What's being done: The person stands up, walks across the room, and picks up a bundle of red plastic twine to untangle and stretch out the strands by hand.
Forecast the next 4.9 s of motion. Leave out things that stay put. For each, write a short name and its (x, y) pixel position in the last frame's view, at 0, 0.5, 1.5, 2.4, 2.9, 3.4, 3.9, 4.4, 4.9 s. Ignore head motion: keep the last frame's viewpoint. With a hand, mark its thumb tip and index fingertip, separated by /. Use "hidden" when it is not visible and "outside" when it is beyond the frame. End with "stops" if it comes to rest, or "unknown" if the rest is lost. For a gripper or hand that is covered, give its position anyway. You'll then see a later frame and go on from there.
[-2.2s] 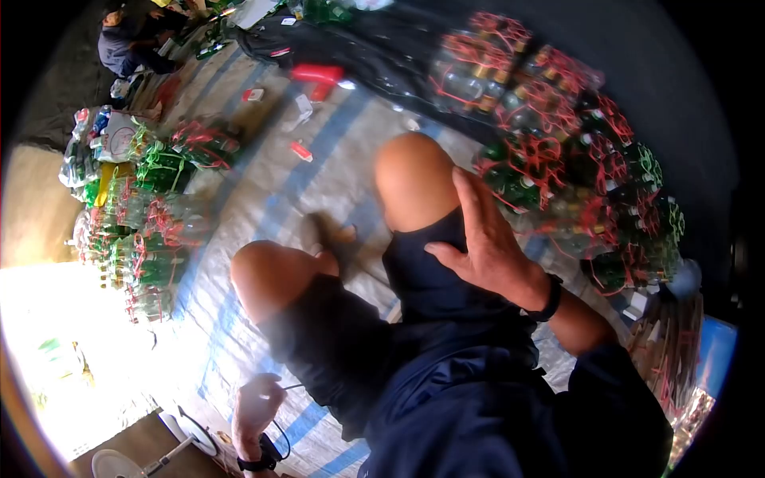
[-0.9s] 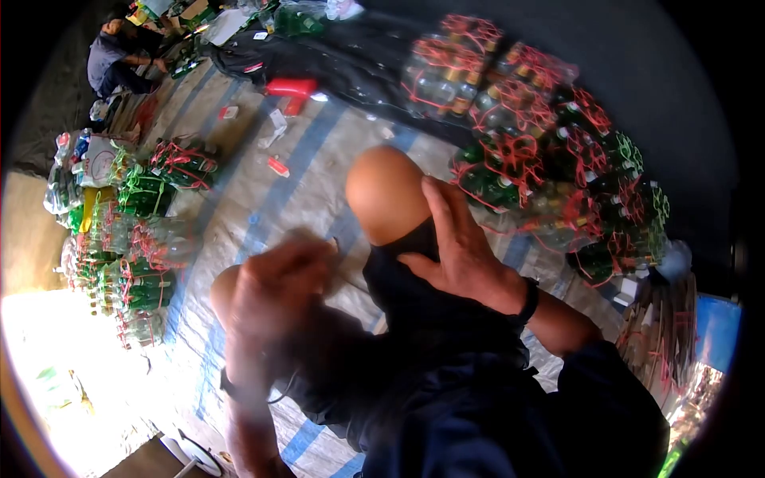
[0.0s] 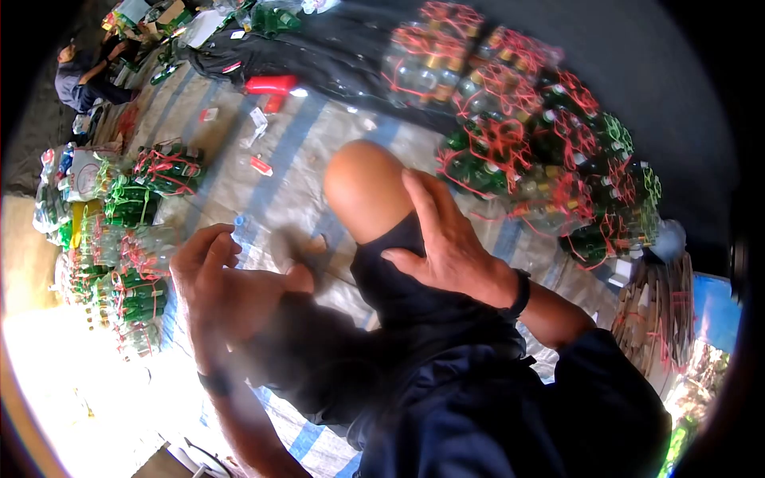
left hand: (228, 233)/(233, 226) (222, 232)/(228, 224) (219, 235)/(223, 225) (224, 236)/(224, 226) (224, 239)/(221, 230) (223, 269)/(213, 240) (201, 250)/(210, 240) (215, 236)/(225, 223) (210, 240)/(220, 229)
right hand: (394, 247)/(412, 170) (393, 247)/(410, 169) (392, 247)/(409, 168) (389, 247)/(406, 166) (387, 246)/(404, 167) (396, 234)/(407, 169) (397, 226)/(403, 165) unknown

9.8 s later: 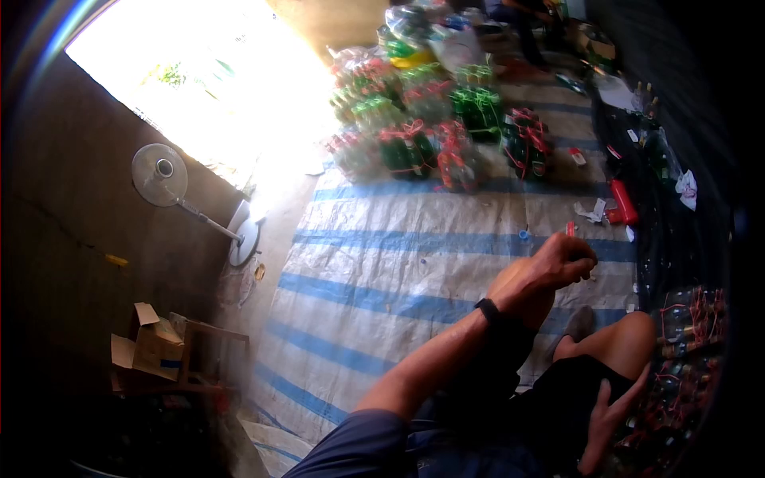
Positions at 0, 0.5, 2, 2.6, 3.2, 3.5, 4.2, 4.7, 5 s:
left hand: (589, 260)/(592, 261) (592, 266)/(595, 259) (572, 300)/(597, 270) (575, 306)/(597, 276) (578, 301)/(594, 273) (579, 302)/(597, 270) (577, 299)/(596, 265) stops

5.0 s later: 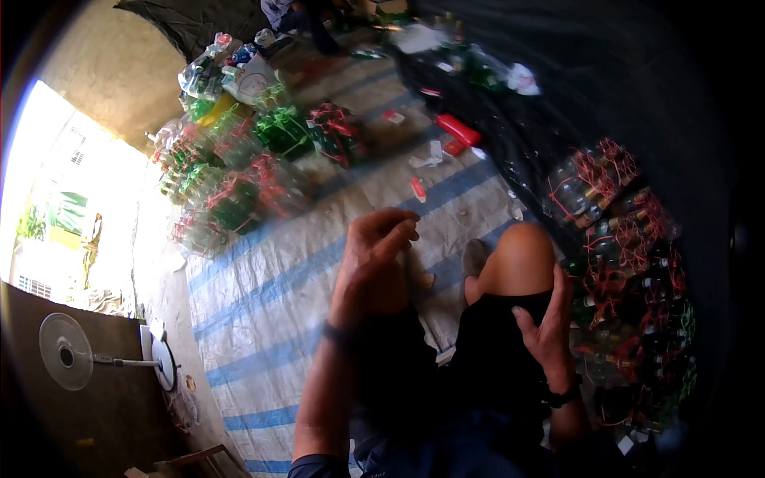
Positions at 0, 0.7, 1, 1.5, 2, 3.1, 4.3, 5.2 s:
left hand: (419, 270)/(418, 220) (404, 256)/(415, 225) (410, 221)/(417, 217) stops

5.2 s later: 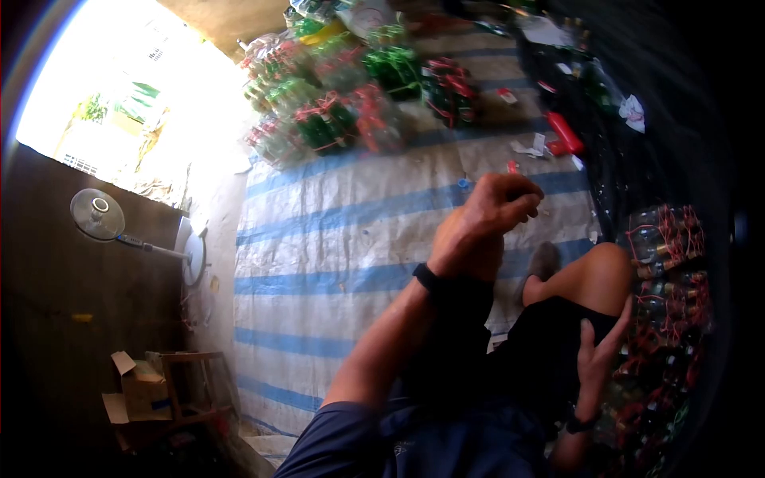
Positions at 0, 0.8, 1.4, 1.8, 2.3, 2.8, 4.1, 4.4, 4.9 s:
left hand: (539, 197)/(539, 195) (539, 197)/(539, 194) (519, 222)/(538, 202) (521, 229)/(543, 197) (525, 239)/(542, 206) (540, 214)/(542, 197) (537, 201)/(540, 197) stops

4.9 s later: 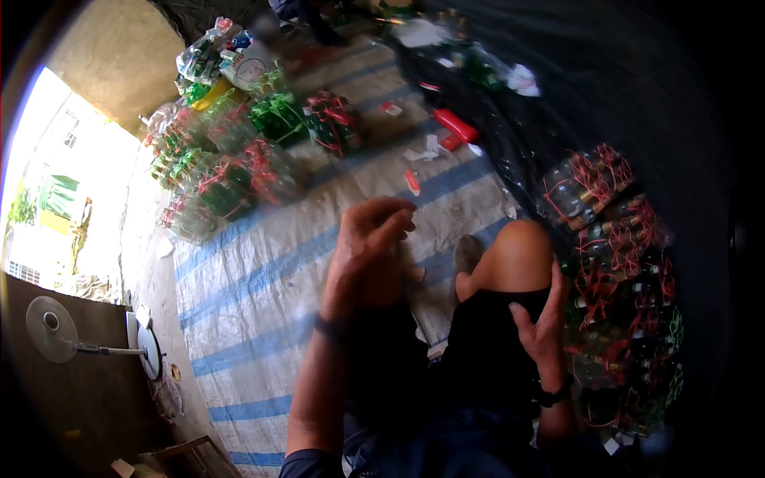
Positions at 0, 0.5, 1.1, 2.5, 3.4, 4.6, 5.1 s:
left hand: (411, 218)/(415, 209) (413, 234)/(412, 210) (412, 257)/(412, 216) (415, 259)/(411, 217) (396, 241)/(414, 213) (411, 259)/(408, 212) (411, 229)/(414, 211)

